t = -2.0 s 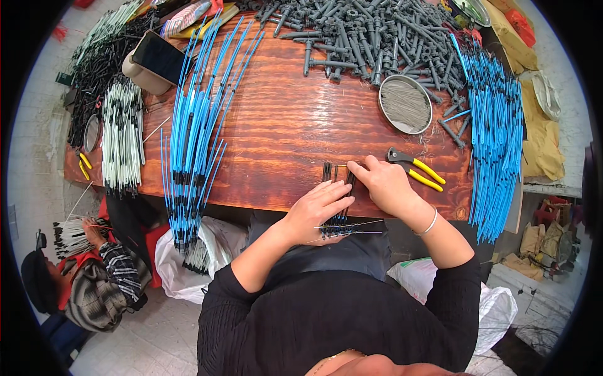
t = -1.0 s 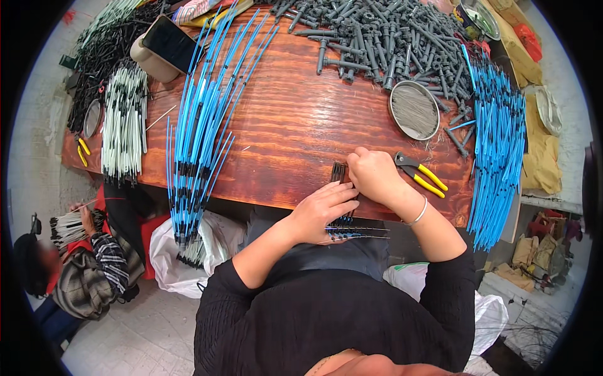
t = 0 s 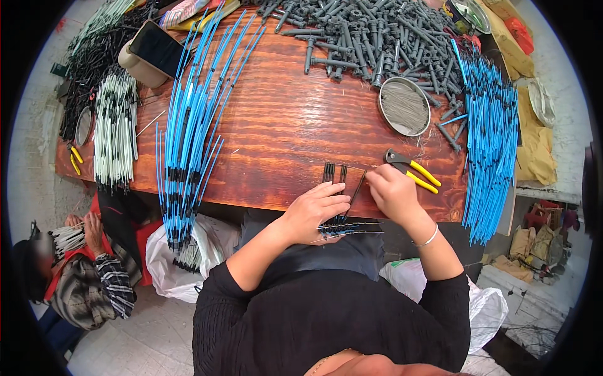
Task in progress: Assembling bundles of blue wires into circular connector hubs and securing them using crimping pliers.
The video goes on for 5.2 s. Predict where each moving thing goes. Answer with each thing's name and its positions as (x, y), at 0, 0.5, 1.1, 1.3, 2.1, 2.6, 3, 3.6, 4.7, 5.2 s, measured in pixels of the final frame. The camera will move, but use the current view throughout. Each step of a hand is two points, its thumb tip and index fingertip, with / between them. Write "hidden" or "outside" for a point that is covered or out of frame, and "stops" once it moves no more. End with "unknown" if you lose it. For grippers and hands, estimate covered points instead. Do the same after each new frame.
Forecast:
bundle of blue ribs with black tips: (336, 212) (334, 211) (334, 211) (335, 212) (336, 216) (350, 227) (329, 253) (348, 227) (320, 218) (314, 217)
left hand: (338, 233)/(348, 207) (340, 232)/(349, 206) (341, 231)/(348, 206) (342, 231)/(349, 206) (340, 226)/(347, 206) (345, 237)/(351, 224) (332, 239)/(335, 230) (337, 81)/(335, 67) (281, 193)/(293, 182) (285, 210)/(282, 186)
right hand: (374, 186)/(372, 179) (368, 182)/(368, 176) (354, 174)/(355, 169) (353, 172)/(352, 166) (322, 238)/(321, 210) (339, 255)/(336, 246) (322, 268)/(321, 261) (337, 236)/(332, 230) (310, 226)/(307, 218) (303, 224)/(300, 217)

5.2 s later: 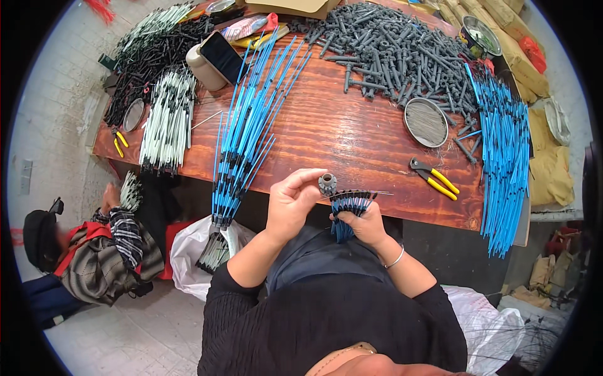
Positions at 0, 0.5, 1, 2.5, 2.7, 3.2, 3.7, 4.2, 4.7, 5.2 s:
bundle of blue ribs with black tips: (348, 210) (350, 212) (351, 213) (349, 226) (350, 226) (347, 229) (348, 220) (348, 222) (349, 213) (338, 204)
gray plastic connector hub: (327, 183) (331, 187) (330, 197) (331, 227) (333, 228) (328, 232) (334, 216) (332, 216) (339, 195) (321, 182)
left hand: (326, 192)/(325, 172) (341, 203)/(330, 173) (343, 217)/(328, 186) (330, 252)/(342, 222) (327, 249)/(339, 222) (320, 253)/(333, 223) (331, 241)/(336, 211) (330, 237)/(335, 211) (339, 212)/(337, 191) (327, 196)/(321, 174)
right hand: (337, 215)/(335, 210) (337, 215)/(334, 209) (336, 217)/(333, 212) (340, 234)/(338, 229) (339, 236)/(344, 232) (335, 237)/(332, 232) (343, 225)/(338, 221) (338, 228)/(338, 224) (340, 215)/(335, 216) (339, 206)/(340, 200)

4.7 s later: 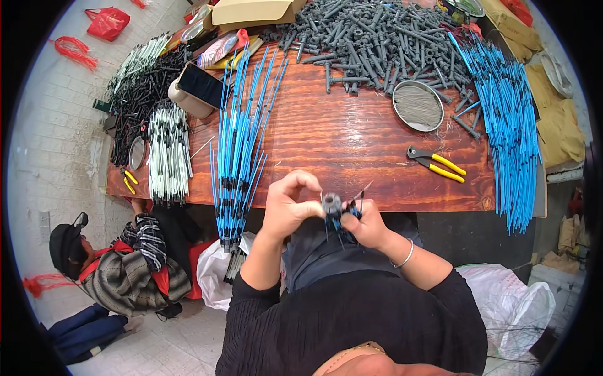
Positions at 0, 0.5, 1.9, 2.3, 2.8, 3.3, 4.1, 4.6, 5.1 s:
bundle of blue ribs with black tips: (345, 218) (334, 210) (329, 221) (327, 223) (320, 220) (318, 220) (319, 221) (328, 226) (329, 232)
gray plastic connector hub: (331, 203) (313, 192) (311, 205) (309, 210) (299, 208) (297, 208) (304, 212) (305, 216) (310, 220)
left hand: (333, 221)/(328, 199) (321, 205)/(312, 185) (321, 216)/(312, 193) (319, 218)/(312, 195) (309, 217)/(307, 195) (300, 217)/(303, 195) (321, 216)/(310, 198) (319, 219)/(311, 203) (331, 219)/(317, 209)
right hand: (336, 222)/(335, 222) (335, 212)/(338, 205) (333, 226)/(336, 220) (333, 228)/(334, 221) (326, 227)/(328, 221) (326, 225)/(327, 218) (325, 231)/(326, 224) (330, 229)/(332, 227) (331, 229)/(331, 229)

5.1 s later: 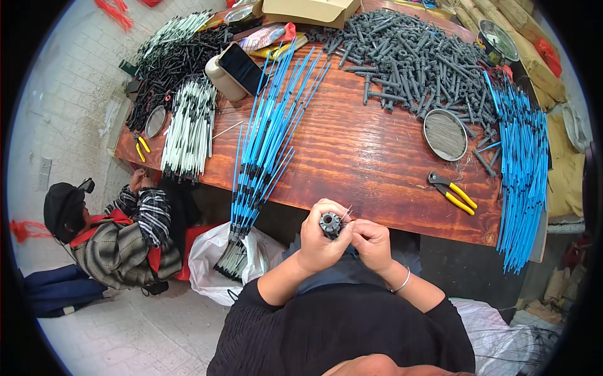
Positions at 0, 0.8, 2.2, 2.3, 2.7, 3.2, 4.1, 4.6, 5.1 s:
bundle of blue ribs with black tips: (345, 238) (346, 241) (346, 247) (345, 248) (342, 246) (349, 248) (360, 257) stops
gray plastic connector hub: (330, 223) (319, 227) (337, 235) (335, 235) (333, 236) (346, 238) (353, 250) stops
yellow-handled crimping pliers: (451, 193) (451, 193) (388, 220) (386, 223) (377, 228) (396, 239) (400, 272) (399, 254) (399, 253)
left hand: (350, 225)/(340, 213) (343, 227)/(336, 224) (366, 247)/(356, 212) (363, 247)/(354, 214) (360, 254)/(355, 223) (366, 262)/(363, 225) (373, 280)/(371, 240) (374, 273)/(370, 242) (380, 268)/(372, 238)
right hand: (346, 235)/(345, 236) (407, 217)/(409, 209) (419, 206)/(410, 187) (410, 212)/(403, 195) (388, 224)/(379, 206) (419, 239)/(422, 228) (413, 297)/(406, 292) (409, 276)/(417, 261) (407, 268)/(426, 239)

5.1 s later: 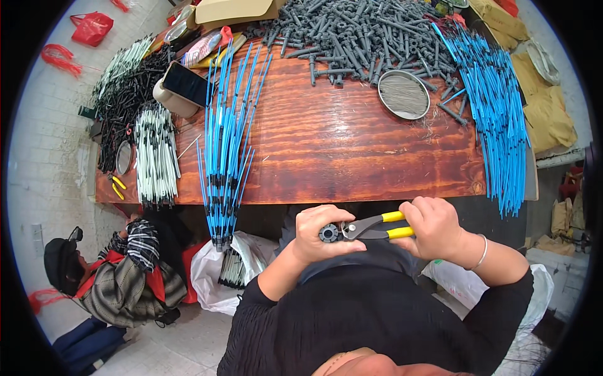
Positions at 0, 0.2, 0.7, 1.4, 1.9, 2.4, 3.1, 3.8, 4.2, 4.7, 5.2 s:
bundle of blue ribs with black tips: (337, 237) (337, 237) (333, 232) (328, 234) (325, 238) (325, 232) (327, 232) (325, 235) (327, 231) (324, 228) (329, 233)
gray plastic connector hub: (329, 233) (328, 234) (322, 231) (314, 233) (312, 241) (313, 231) (314, 230) (314, 233) (314, 228) (314, 225) (315, 237)
yellow-handled crimping pliers: (381, 227) (380, 228) (376, 225) (369, 230) (369, 228) (367, 220) (371, 221) (372, 239) (372, 235) (373, 227) (374, 237)
left hand: (365, 245)/(349, 218) (363, 254)/(348, 221) (361, 256)/(341, 211) (348, 262)/(328, 205) (335, 277)/(336, 212) (347, 262)/(331, 204) (344, 239)/(337, 212) (343, 256)/(340, 225) (344, 249)/(340, 222) (344, 250)/(338, 212) (346, 261)/(343, 227)
right hand: (394, 239)/(405, 206) (393, 240)/(406, 216) (392, 241)/(405, 224) (391, 236)/(386, 221) (390, 232)/(380, 219) (385, 218)/(383, 202) (391, 220)/(399, 208) (386, 258)/(387, 229) (391, 253)/(391, 223) (399, 242)/(403, 214) (393, 252)/(397, 236)

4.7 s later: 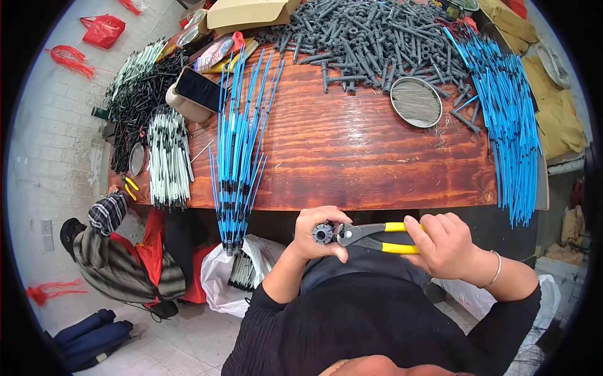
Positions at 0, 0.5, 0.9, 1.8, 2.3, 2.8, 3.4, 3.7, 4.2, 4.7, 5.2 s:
bundle of blue ribs with black tips: (334, 236) (338, 242) (340, 244) (348, 244) (347, 243) (344, 223) (352, 243) (431, 231) (357, 230) (345, 234) (344, 236)
gray plastic connector hub: (323, 233) (324, 245) (330, 246) (338, 246) (336, 246) (317, 231) (198, 214) (288, 213) hidden hidden hidden
yellow-handled crimping pliers: (382, 237) (382, 246) (384, 251) (389, 242) (394, 241) (380, 237) (458, 171) stops
left hand: (353, 259)/(347, 221) (354, 269)/(352, 236) (360, 269)/(357, 236) (369, 261)/(355, 237) (367, 263)/(355, 236) (344, 238)/(332, 218) (201, 208)/(213, 211) (279, 200)/(297, 200) (340, 250)/(348, 219) (345, 245)/(341, 219) (347, 245)/(340, 226)
right hand: (407, 252)/(412, 224) (401, 262)/(406, 246) (404, 272)/(397, 258) (396, 255)/(410, 248) (406, 254)/(422, 247) (398, 249)/(400, 238) (435, 192)/(443, 165) (409, 261)/(401, 231) (359, 249)/(361, 235) (350, 254)/(350, 244) (354, 248)/(347, 236)

